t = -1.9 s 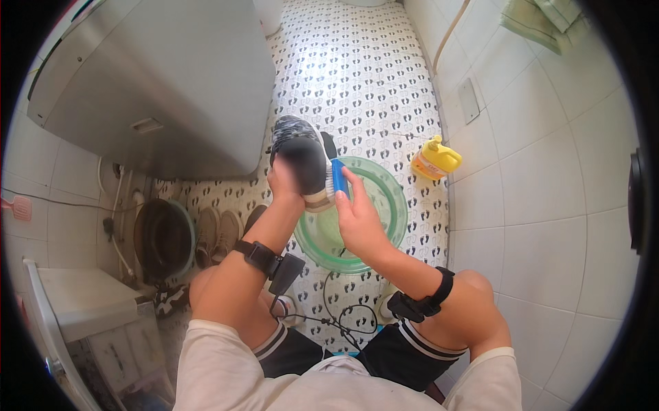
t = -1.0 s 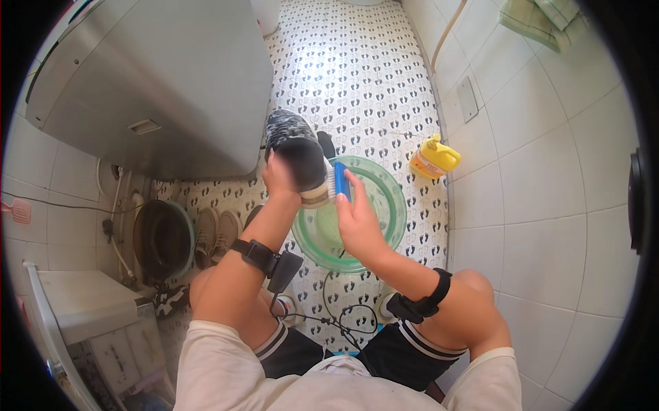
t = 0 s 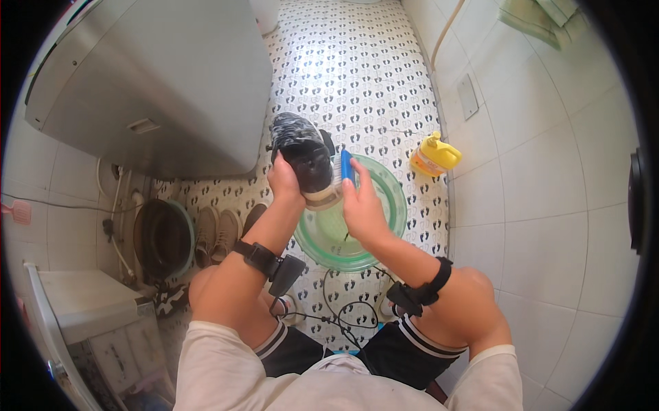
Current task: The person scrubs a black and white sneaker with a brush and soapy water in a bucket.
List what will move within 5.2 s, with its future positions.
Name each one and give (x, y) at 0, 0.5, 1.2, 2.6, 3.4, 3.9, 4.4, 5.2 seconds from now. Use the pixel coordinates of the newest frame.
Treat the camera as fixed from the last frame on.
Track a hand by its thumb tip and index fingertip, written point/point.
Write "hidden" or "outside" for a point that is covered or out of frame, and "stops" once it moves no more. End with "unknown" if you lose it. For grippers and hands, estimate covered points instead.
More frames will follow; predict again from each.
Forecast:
black and white sneaker: (305, 156) (305, 156) (297, 161) (301, 152) (315, 159) (330, 161) (324, 162) (317, 161)
blue scrub brush: (346, 169) (348, 171) (335, 186) (336, 172) (349, 161) (363, 157) (359, 155) (352, 159)
left hand: (276, 148)/(291, 146) (277, 150)/(289, 146) (274, 151)/(285, 148) (274, 146)/(292, 142) (286, 150)/(306, 149) (298, 153)/(319, 150) (296, 151)/(315, 151) (291, 151)/(309, 148)
right hand: (345, 181)/(351, 161) (346, 185)/(356, 164) (335, 200)/(342, 178) (339, 189)/(341, 165) (349, 173)/(356, 154) (364, 169)/(371, 151) (361, 166)/(369, 145) (355, 174)/(360, 160)

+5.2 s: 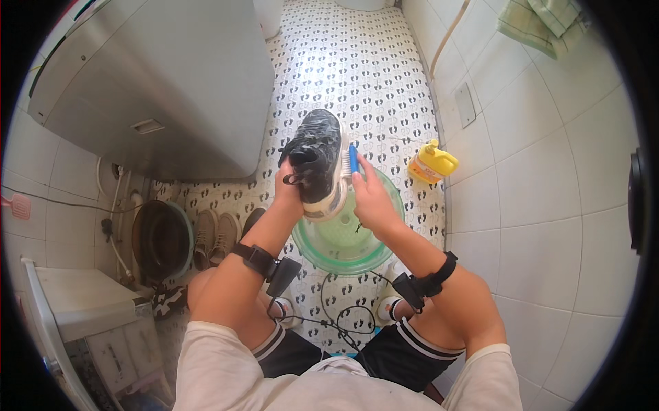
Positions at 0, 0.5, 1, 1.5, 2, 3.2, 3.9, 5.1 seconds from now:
black and white sneaker: (317, 161) (323, 164) (328, 156) (323, 144) (332, 155) (320, 153) (329, 151) (333, 150)
blue scrub brush: (352, 159) (354, 167) (359, 157) (358, 157) (346, 177) (336, 179) (332, 171) (340, 166)
left hand: (291, 151)/(309, 148) (300, 153)/(321, 153) (311, 156)/(334, 152) (299, 149)/(331, 138) (309, 162)/(344, 161) (292, 158)/(329, 152) (299, 152)/(340, 154) (320, 163)/(312, 148)
right hand: (355, 174)/(360, 160) (343, 179)/(358, 160) (347, 170)/(360, 152) (360, 176)/(362, 155) (360, 204)/(355, 164) (354, 204)/(335, 168) (352, 197)/(339, 162) (349, 187)/(348, 162)

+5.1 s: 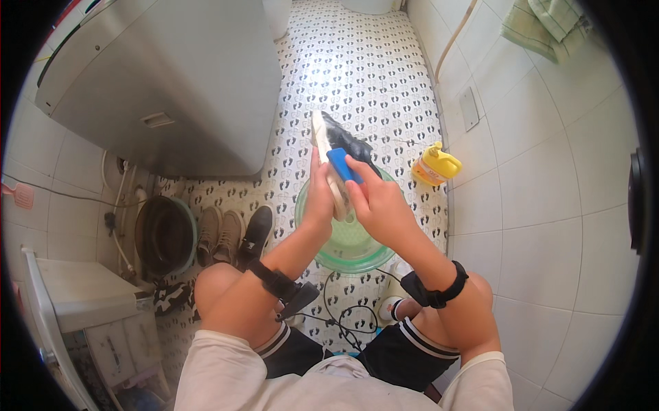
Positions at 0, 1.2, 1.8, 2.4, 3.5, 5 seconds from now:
blue scrub brush: (342, 166) (342, 178) (350, 167) (339, 182) (343, 172) (342, 180)
left hand: (323, 164)/(315, 150) (319, 169)/(310, 154) (327, 169)/(315, 160) (313, 165)/(309, 161) (315, 166)/(320, 168) (319, 164)/(320, 166)
right hand: (350, 187)/(350, 163) (343, 198)/(348, 178) (352, 183)/(356, 165) (341, 198)/(344, 179) (347, 193)/(351, 171) (348, 196)/(350, 175)

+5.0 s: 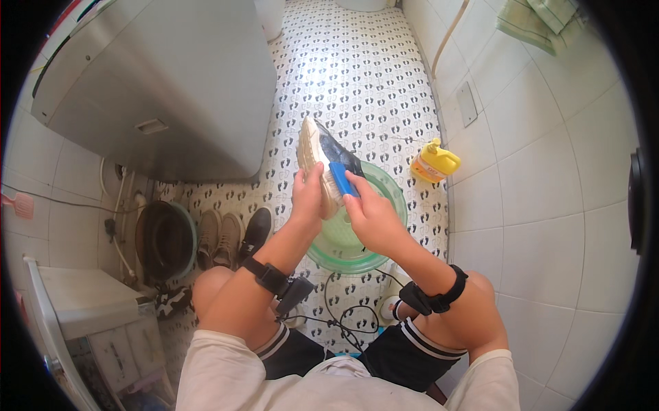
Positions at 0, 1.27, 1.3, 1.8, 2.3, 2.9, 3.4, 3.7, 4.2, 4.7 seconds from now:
black and white sneaker: (324, 159) (324, 157) (324, 157) (328, 157) (342, 163) (332, 161) (328, 162) (342, 161) (332, 155) (336, 157)
blue scrub brush: (340, 180) (337, 181) (338, 181) (340, 170) (339, 167) (333, 179) (334, 181) (331, 170) (336, 168) (331, 176)
left hand: (317, 164)/(318, 166) (315, 165)/(314, 166) (313, 166)/(316, 167) (315, 162)/(333, 164) (321, 164)/(349, 169) (305, 159)/(338, 161) (300, 160)/(336, 160) (313, 157)/(351, 158) (304, 156)/(341, 155) (305, 152)/(346, 159)
right hand: (346, 196)/(348, 174) (343, 192)/(346, 174) (341, 195)/(345, 176) (344, 194)/(348, 168) (346, 191)/(349, 160) (343, 202)/(342, 166) (346, 206)/(339, 166) (344, 197)/(339, 158) (348, 195)/(344, 154) (347, 202)/(340, 160)

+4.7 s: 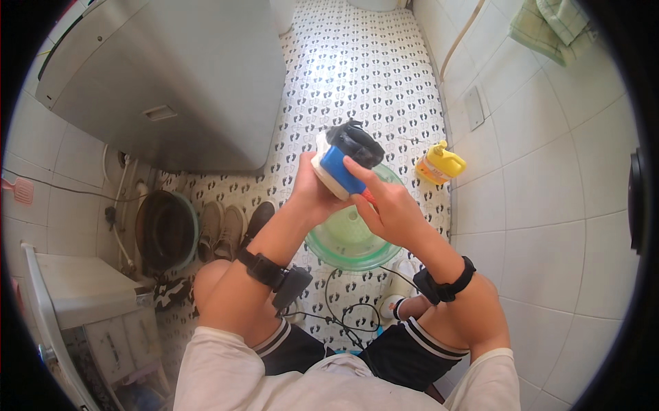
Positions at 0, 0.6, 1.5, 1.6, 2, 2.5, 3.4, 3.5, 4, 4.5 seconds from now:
blue scrub brush: (342, 171) (344, 174) (348, 175) (345, 177) (347, 182) (351, 177) (356, 170) (358, 166) (366, 165) (372, 159)
left hand: (314, 146)/(355, 155) (310, 148)/(345, 153) (321, 148)/(341, 158) (321, 149)/(340, 161) (317, 154)/(334, 165) (323, 153)/(328, 166) (332, 154)/(333, 167) (331, 153)/(334, 166) (335, 157)/(334, 170) (341, 160)/(333, 168)
right hand: (356, 198)/(352, 155) (355, 201)/(351, 162) (353, 198)/(358, 170) (350, 201)/(354, 173) (350, 203)/(356, 177) (351, 200)/(359, 172) (359, 193)/(368, 160) (360, 191)/(369, 157) (366, 184)/(375, 159) (370, 178)/(381, 154)

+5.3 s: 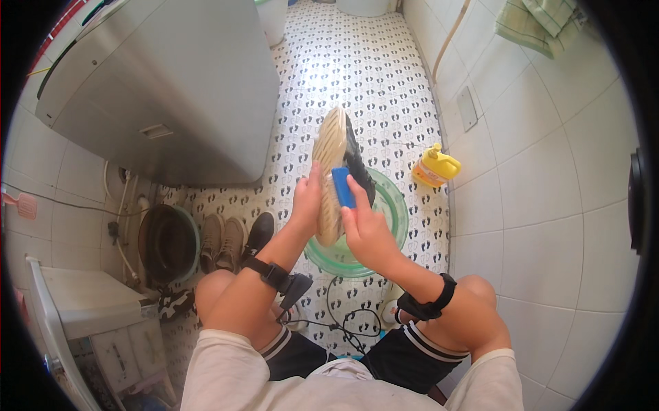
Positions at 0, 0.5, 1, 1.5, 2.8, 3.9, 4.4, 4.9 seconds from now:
black and white sneaker: (337, 167) (339, 169) (342, 173) (341, 174) (343, 178) (335, 179) stops
blue scrub brush: (343, 187) (344, 186) (351, 182) (350, 181) (369, 161) (346, 185) (349, 184) (353, 179)
left hand: (316, 163)/(325, 177) (322, 164)/(333, 178) (329, 166)/(336, 180) (327, 167)/(332, 181) (335, 169)/(336, 180) (313, 162)/(327, 171) stops
right hand: (345, 210)/(352, 177) (346, 207)/(359, 173) (348, 205)/(363, 173) (346, 205)/(362, 174) (364, 182)/(379, 156) (346, 209)/(359, 174) (348, 209)/(361, 175) (347, 201)/(365, 170)

